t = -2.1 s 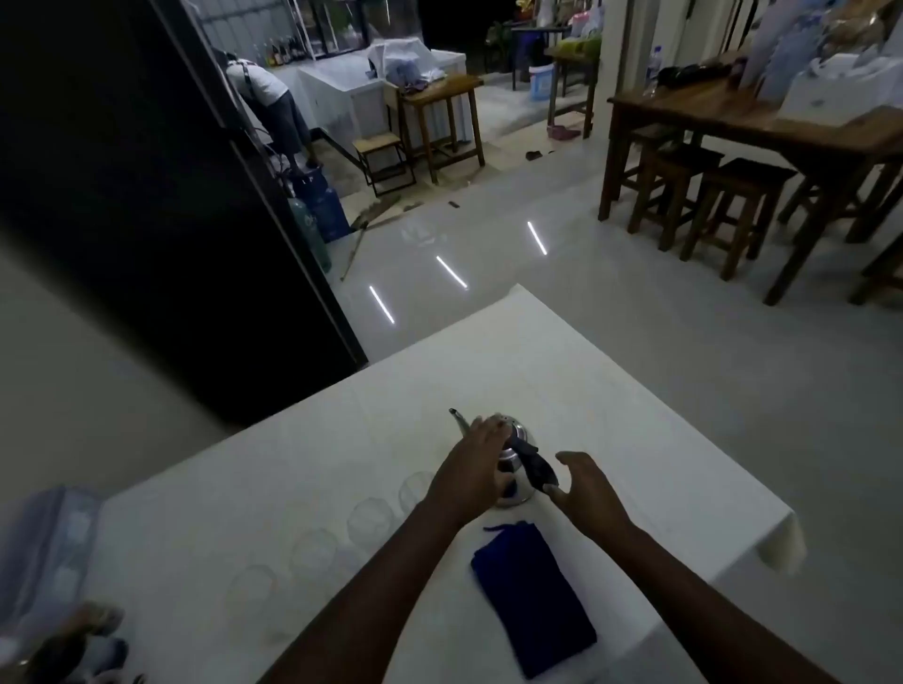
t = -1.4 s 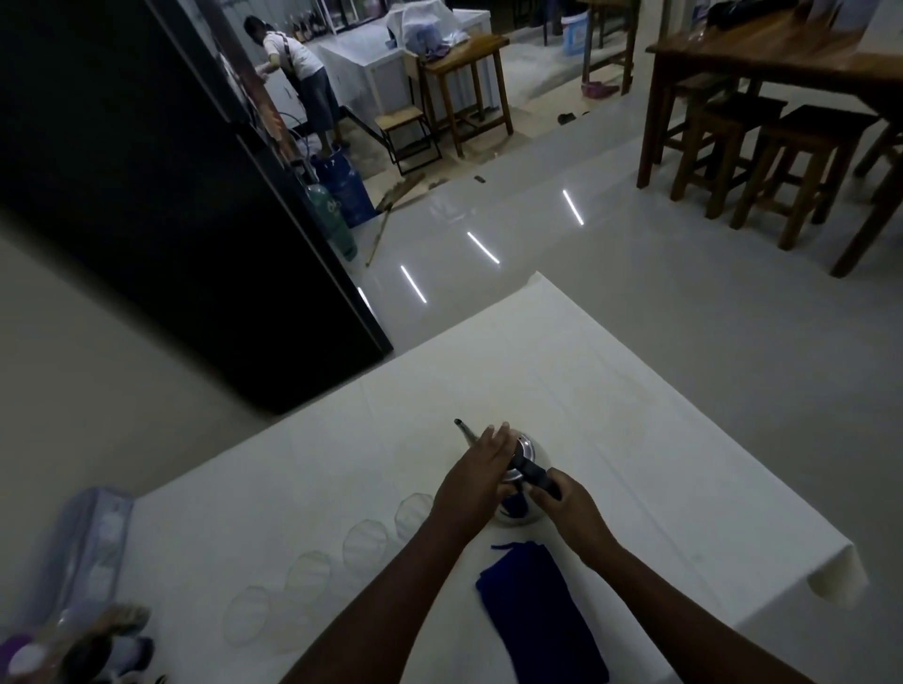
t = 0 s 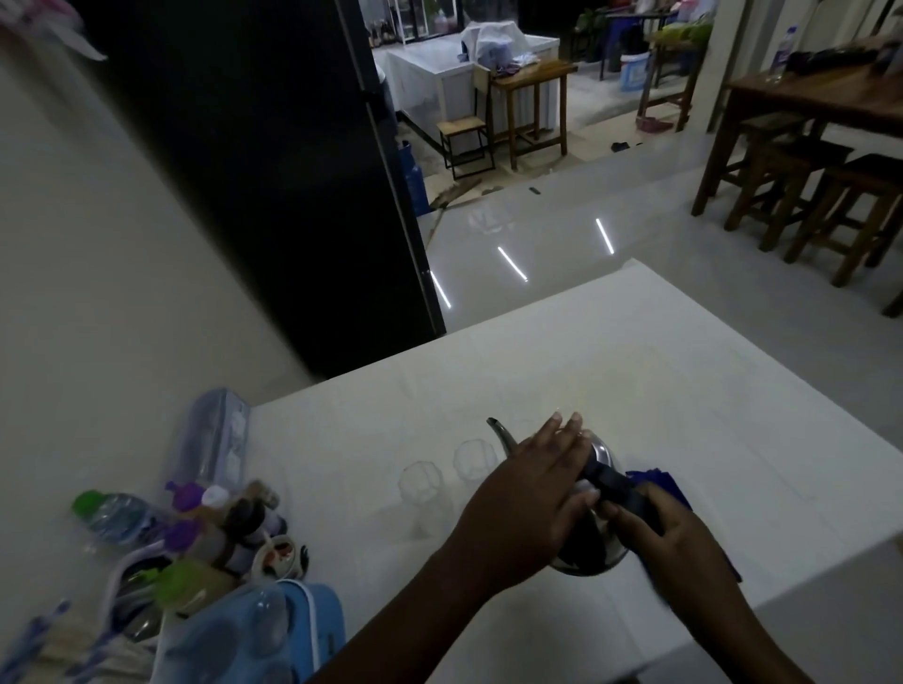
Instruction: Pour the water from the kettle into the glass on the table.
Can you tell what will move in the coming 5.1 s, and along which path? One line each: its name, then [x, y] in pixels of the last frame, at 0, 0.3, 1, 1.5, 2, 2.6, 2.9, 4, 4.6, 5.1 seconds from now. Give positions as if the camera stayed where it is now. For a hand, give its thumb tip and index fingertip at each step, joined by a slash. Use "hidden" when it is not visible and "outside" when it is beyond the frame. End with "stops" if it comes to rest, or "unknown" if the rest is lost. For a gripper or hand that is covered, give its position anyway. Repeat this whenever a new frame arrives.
steel kettle with black handle: [583, 505] [539, 543] [499, 550] stops
left hand: [593, 481]/[591, 423] [545, 518]/[549, 459] [496, 522]/[494, 469] [490, 516]/[486, 466] [486, 513]/[482, 464] [486, 514]/[483, 464] [483, 511]/[478, 464] [482, 504]/[475, 459] stops
right hand: [599, 505]/[613, 521] [557, 545]/[571, 565] [512, 545]/[525, 560] [506, 537]/[515, 548] [502, 537]/[510, 545] [505, 537]/[514, 544] [499, 535]/[506, 541] stops

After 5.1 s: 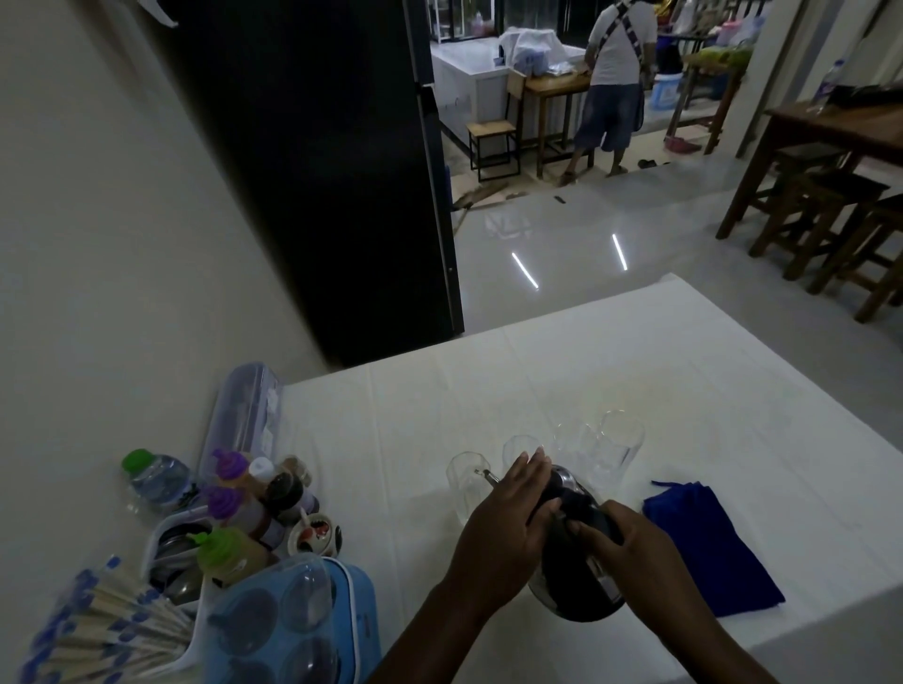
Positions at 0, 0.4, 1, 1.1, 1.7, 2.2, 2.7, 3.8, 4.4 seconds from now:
steel kettle with black handle: [569, 543] [566, 544] [618, 522] [630, 516] [639, 510] stops
left hand: [558, 496]/[547, 453] [566, 504]/[556, 457] [617, 482]/[607, 439] [623, 476]/[613, 435] [621, 467]/[611, 433] [621, 467]/[608, 434] [621, 466]/[607, 434] [615, 462]/[604, 431] [613, 460]/[602, 430]
right hand: [567, 524]/[579, 530] [573, 535]/[581, 549] [627, 518]/[637, 532] [635, 513]/[647, 529] [638, 497]/[644, 506] [639, 496]/[639, 495] [635, 494]/[643, 497] [632, 490]/[631, 482] [631, 488]/[635, 484]

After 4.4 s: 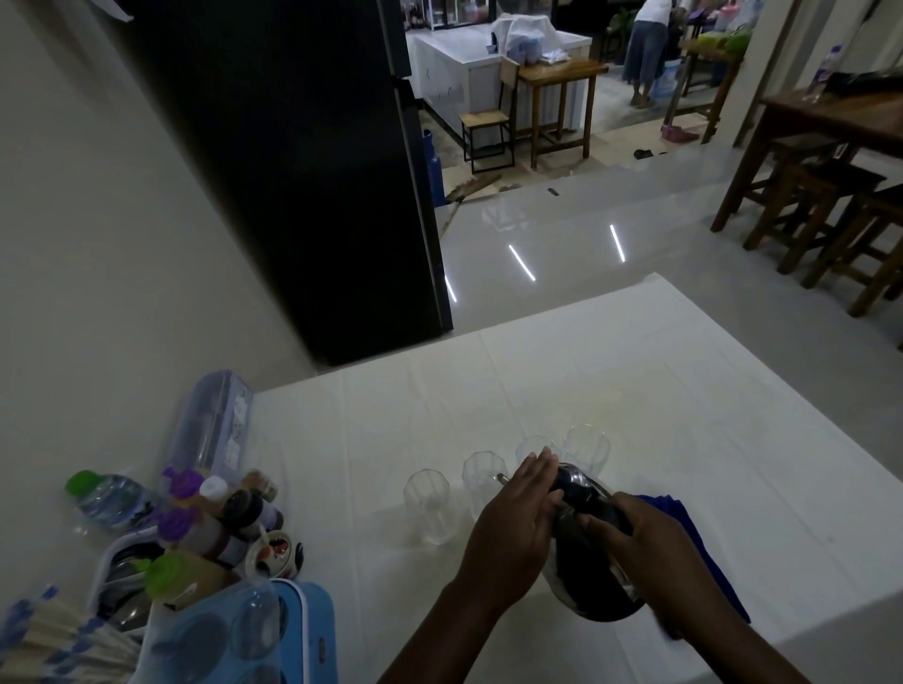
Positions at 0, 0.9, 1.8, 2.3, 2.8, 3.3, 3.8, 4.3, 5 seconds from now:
steel kettle with black handle: [587, 540] [597, 541] [646, 527] [650, 527] [653, 532] [656, 528] [657, 530] [656, 528] [649, 523]
left hand: [559, 490]/[555, 453] [588, 490]/[590, 453] [621, 471]/[622, 439] [624, 470]/[622, 436] stops
right hand: [580, 518]/[585, 512] [608, 531]/[613, 544] [647, 506]/[659, 519] [646, 502]/[661, 513] [650, 504]/[668, 517] [651, 500]/[670, 516] [651, 504]/[664, 510] [650, 499]/[661, 507] [651, 505]/[664, 519]

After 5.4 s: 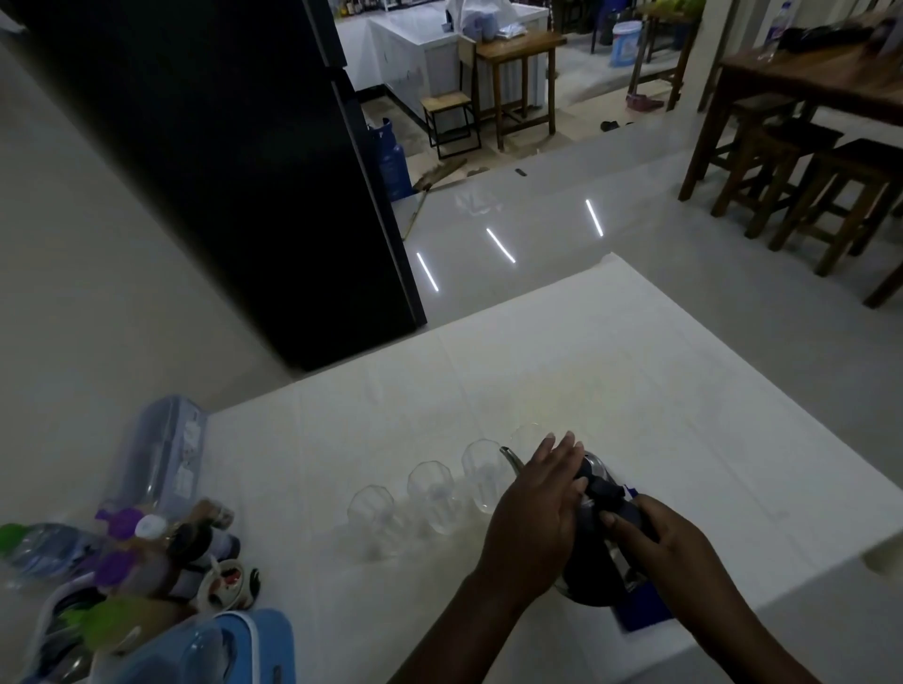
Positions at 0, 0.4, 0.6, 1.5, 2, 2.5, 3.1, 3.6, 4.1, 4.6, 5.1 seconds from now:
steel kettle with black handle: [591, 527] [629, 508] [641, 504] [650, 493] [653, 490] [653, 489] [656, 486] [658, 482] [663, 480] [666, 477] [654, 483]
left hand: [582, 478]/[580, 439] [620, 453]/[613, 421] [630, 450]/[618, 419] [633, 440]/[616, 408] [634, 435]/[615, 405] [633, 436]/[610, 406] [630, 434]/[607, 404] [626, 432]/[605, 401] [628, 430]/[608, 398] [629, 429]/[606, 396] [635, 436]/[611, 401]
right hand: [603, 516]/[611, 531] [642, 492]/[662, 515] [653, 486]/[680, 506] [655, 465]/[673, 468] [654, 459]/[670, 458] [654, 457]/[661, 454] [652, 453]/[660, 442] [653, 449]/[675, 446] [657, 444]/[654, 432] [656, 441]/[650, 430] [658, 457]/[662, 448]

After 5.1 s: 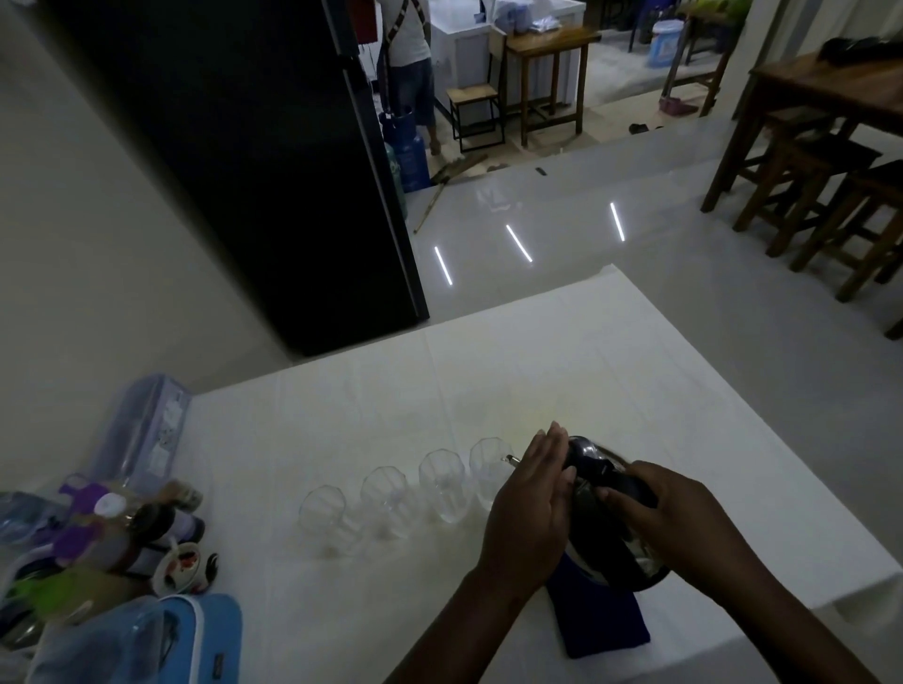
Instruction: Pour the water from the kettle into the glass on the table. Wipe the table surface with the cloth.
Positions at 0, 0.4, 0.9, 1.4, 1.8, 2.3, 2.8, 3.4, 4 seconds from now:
steel kettle with black handle: [604, 513] [604, 521] [601, 467] [586, 442] stops
dark blue cloth: [600, 616] [600, 616] [600, 616] [600, 616] [600, 616] [600, 582] [581, 571] [515, 590] [507, 588]
left hand: [575, 468]/[563, 426] [603, 483]/[593, 439] [609, 446]/[610, 409] [590, 434]/[603, 397] [609, 458]/[611, 412] [575, 545]/[569, 503] [493, 611]/[485, 573] [417, 630]/[418, 596] [390, 630]/[389, 591]
right hand: [598, 491]/[601, 483] [624, 512]/[645, 535] [631, 465]/[645, 486] [614, 449]/[618, 466] [620, 467]/[624, 474] [594, 559]/[600, 526] [555, 590]/[556, 547] [511, 630]/[495, 585] [514, 612]/[495, 576]

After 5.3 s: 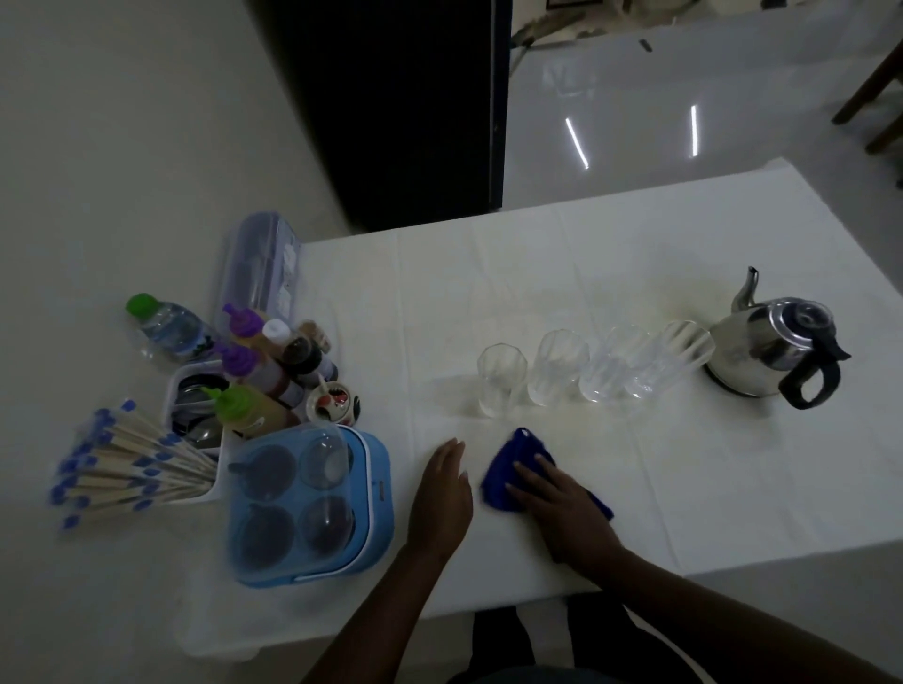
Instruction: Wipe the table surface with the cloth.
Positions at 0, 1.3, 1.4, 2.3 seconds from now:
dark blue cloth: [531, 482] [480, 487] [495, 499] [621, 488]
left hand: [463, 471]/[460, 442] [437, 485]/[438, 452] [435, 484]/[440, 452] [545, 490]/[542, 458]
right hand: [538, 528]/[510, 487] [479, 543]/[444, 499] [510, 559]/[473, 509] [629, 539]/[601, 499]

